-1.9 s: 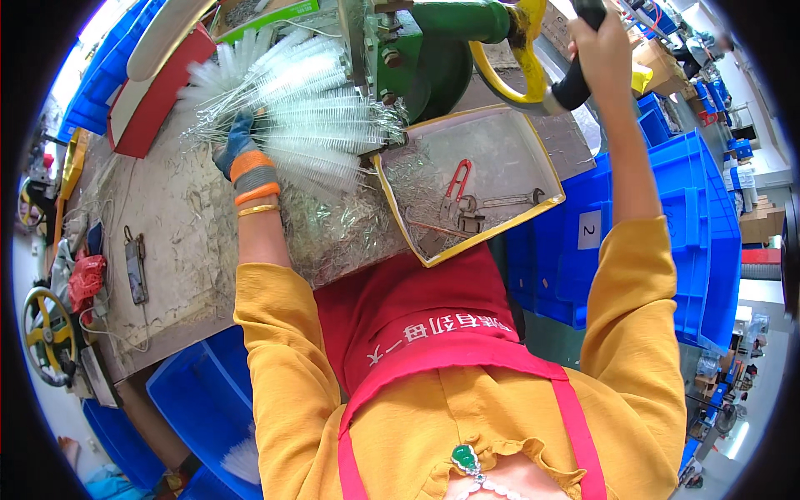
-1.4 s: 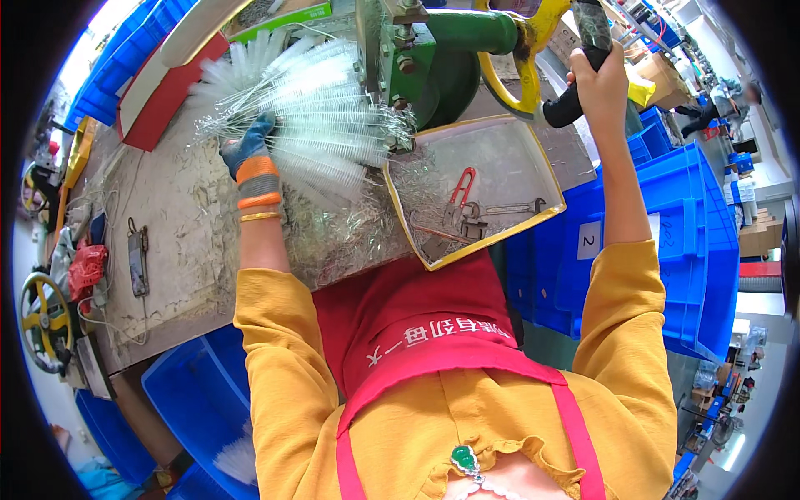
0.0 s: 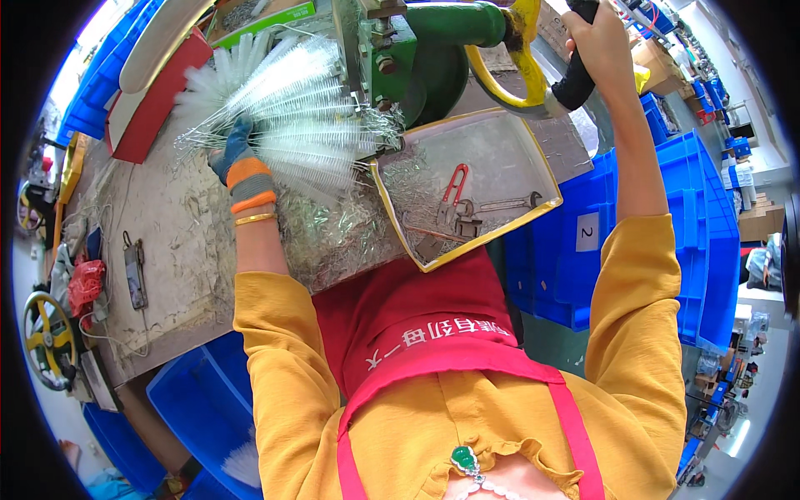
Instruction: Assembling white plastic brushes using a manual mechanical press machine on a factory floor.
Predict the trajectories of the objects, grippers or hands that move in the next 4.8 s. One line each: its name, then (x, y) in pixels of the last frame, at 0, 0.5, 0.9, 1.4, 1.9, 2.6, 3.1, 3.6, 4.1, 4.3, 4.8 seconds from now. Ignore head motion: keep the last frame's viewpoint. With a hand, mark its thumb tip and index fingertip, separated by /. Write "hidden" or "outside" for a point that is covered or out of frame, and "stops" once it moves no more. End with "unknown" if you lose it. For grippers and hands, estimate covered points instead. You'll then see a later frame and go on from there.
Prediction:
left hand: (242, 123)/(229, 122) (252, 121)/(248, 113) (252, 125)/(239, 116) (246, 121)/(231, 117) (260, 115)/(246, 111) (251, 108)/(237, 105) (229, 121)/(222, 119) (238, 117)/(232, 115) (256, 117)/(248, 112) (252, 117)/(240, 114) (256, 108)/(242, 106)
right hand: (569, 14)/(577, 18) (562, 62)/(580, 58) (559, 75)/(584, 72) (575, 17)/(580, 22) (564, 62)/(584, 57) (559, 74)/(580, 71) (570, 35)/(586, 30) (556, 74)/(579, 72) (566, 59)/(586, 53) (569, 22)/(579, 20) (557, 77)/(576, 72)

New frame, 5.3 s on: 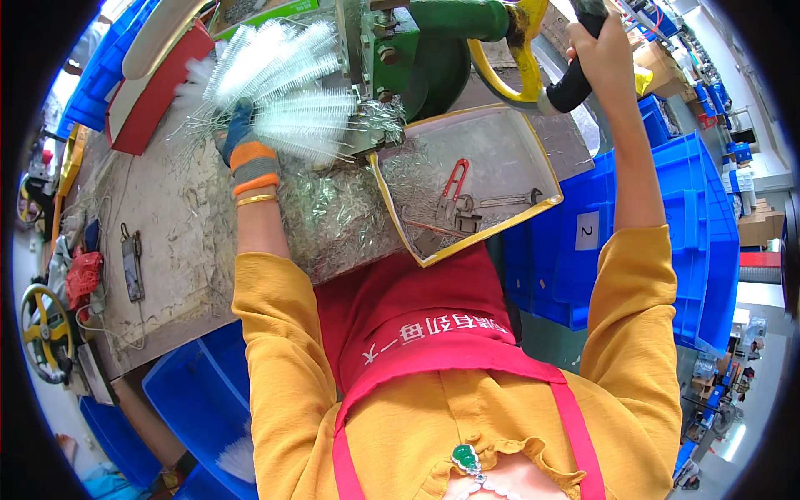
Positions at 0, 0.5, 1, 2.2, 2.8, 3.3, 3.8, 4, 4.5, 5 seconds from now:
large bundle of white brushes: (285, 95) (297, 87) (294, 87) (292, 95) (296, 92) (302, 85) (299, 79) (298, 83) (296, 88) (306, 90)
left hand: (244, 98)/(242, 97) (256, 90)/(241, 88) (259, 90)/(240, 86) (259, 96)/(230, 93) (262, 95)/(238, 99) (267, 85)/(241, 88) (263, 83)/(233, 89) (266, 82)/(230, 89) (291, 98)/(253, 89) (301, 97)/(266, 97)
right hand: (575, 21)/(585, 21) (562, 73)/(583, 68) (572, 23)/(587, 26) (567, 27)/(579, 28) (578, 33)/(594, 33) (567, 69)/(586, 68) (581, 17)/(590, 22) (559, 69)/(582, 66) (570, 62)/(591, 59) (574, 10)/(585, 17)

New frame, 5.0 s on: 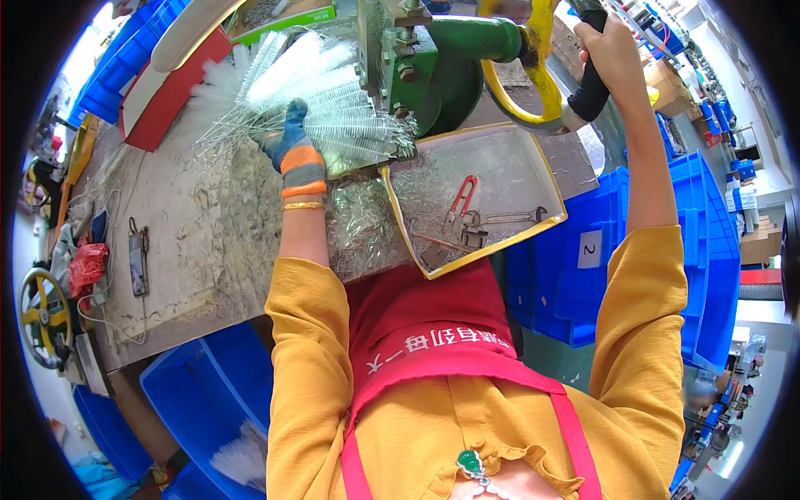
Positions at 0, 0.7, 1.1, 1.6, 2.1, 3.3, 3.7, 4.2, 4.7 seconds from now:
large bundle of white brushes: (315, 102) (314, 100) (317, 91) (293, 83) (293, 79) (288, 78) (287, 80) (290, 78) (299, 73)
left hand: (311, 109)/(275, 107) (298, 104)/(262, 109) (298, 93)/(259, 103) (271, 85)/(232, 100) (281, 80)/(233, 98) (278, 89)/(250, 109) (281, 88)/(249, 109) (284, 84)/(252, 105) (293, 78)/(256, 103)
right hand: (577, 29)/(588, 36) (581, 43)/(594, 43) (566, 87)/(589, 80) (578, 58)/(594, 56) (569, 88)/(587, 88) (578, 31)/(594, 34) (576, 53)/(592, 50) (582, 67)/(595, 62) (570, 91)/(591, 89)

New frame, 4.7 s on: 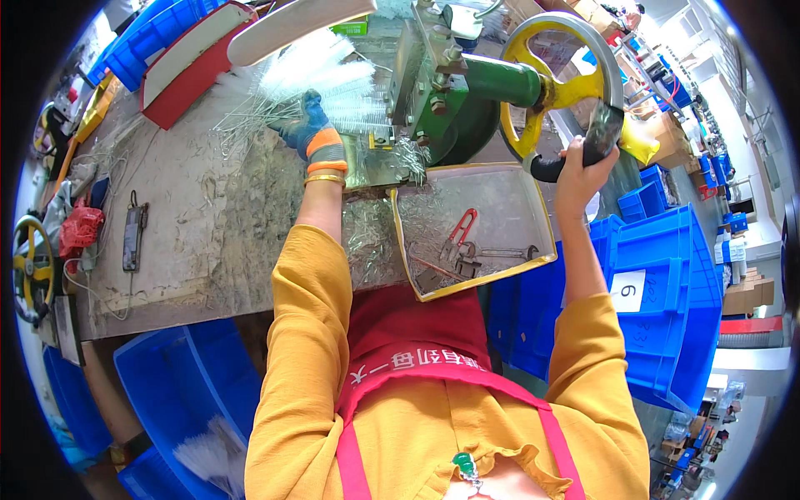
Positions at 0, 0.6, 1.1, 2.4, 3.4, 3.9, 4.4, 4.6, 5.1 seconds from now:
large bundle of white brushes: (319, 87) (330, 87) (347, 106) (245, 230) (256, 185) (266, 167) (155, 442) (217, 472) (231, 459)
left hand: (313, 91)/(273, 109) (315, 121)/(293, 127) (283, 139)/(297, 125) (216, 179)/(202, 162) (252, 149)/(244, 135) (244, 166)/(239, 168) (150, 436)/(155, 434) (251, 473)/(250, 474) outside
right hand: (571, 141)/(591, 141) (261, 131)/(239, 115) (272, 120)/(274, 117) (115, 222)/(121, 179) (280, 188)/(274, 166) (143, 230)/(125, 190) (225, 305)/(188, 281) (283, 298)/(254, 284) (315, 291)/(295, 276)

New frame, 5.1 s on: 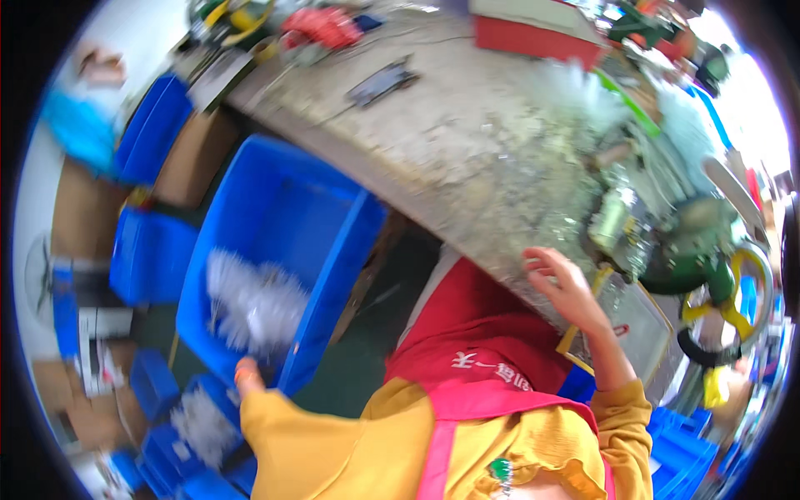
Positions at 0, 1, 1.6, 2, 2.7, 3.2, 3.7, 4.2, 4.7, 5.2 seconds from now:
small bundle of white brushes: (578, 100) (582, 108) (583, 93) (594, 180) (349, 270) (217, 336) (241, 328) stops
left hand: (236, 375)/(227, 368) (514, 137)/(508, 109) (517, 129)/(512, 108) (507, 190)/(505, 166) (429, 303)/(436, 287) (238, 296)/(234, 293) (323, 305)/(322, 293) (393, 346)/(388, 341) (386, 329)/(381, 319) (412, 316)/(403, 306)
right hand: (528, 279)/(523, 255) (553, 134)/(598, 126) (580, 127)/(592, 133) (552, 189)/(551, 178) (427, 338)/(425, 344) (447, 320)/(432, 323) (501, 311)/(494, 304) (493, 362)/(492, 350) (526, 404)/(546, 388) (526, 414)/(538, 404)

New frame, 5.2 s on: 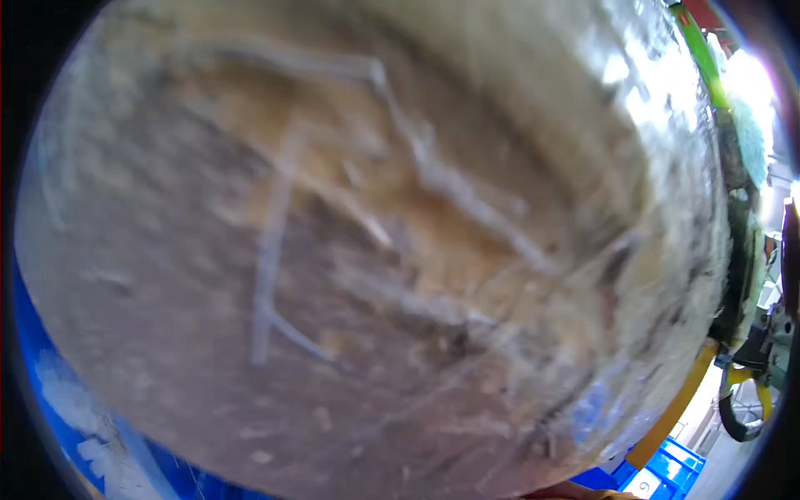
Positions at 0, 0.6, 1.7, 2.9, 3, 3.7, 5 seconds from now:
yellow press handwheel: (748, 400) (748, 400) (748, 400) (755, 375) (755, 375) (752, 370) (756, 383)
single white brush: hidden hidden (567, 397) (620, 214) (618, 211) (635, 218) (455, 158)
left hand: (340, 304)/(325, 290) (335, 337)/(327, 315) outside/(633, 490) (682, 214)/(677, 211) (676, 209)/(671, 204) (698, 228)/(690, 198) (704, 251)/(676, 214)
right hand: (518, 436)/(530, 421) (494, 439)/(515, 410) (662, 444)/(650, 448) unknown

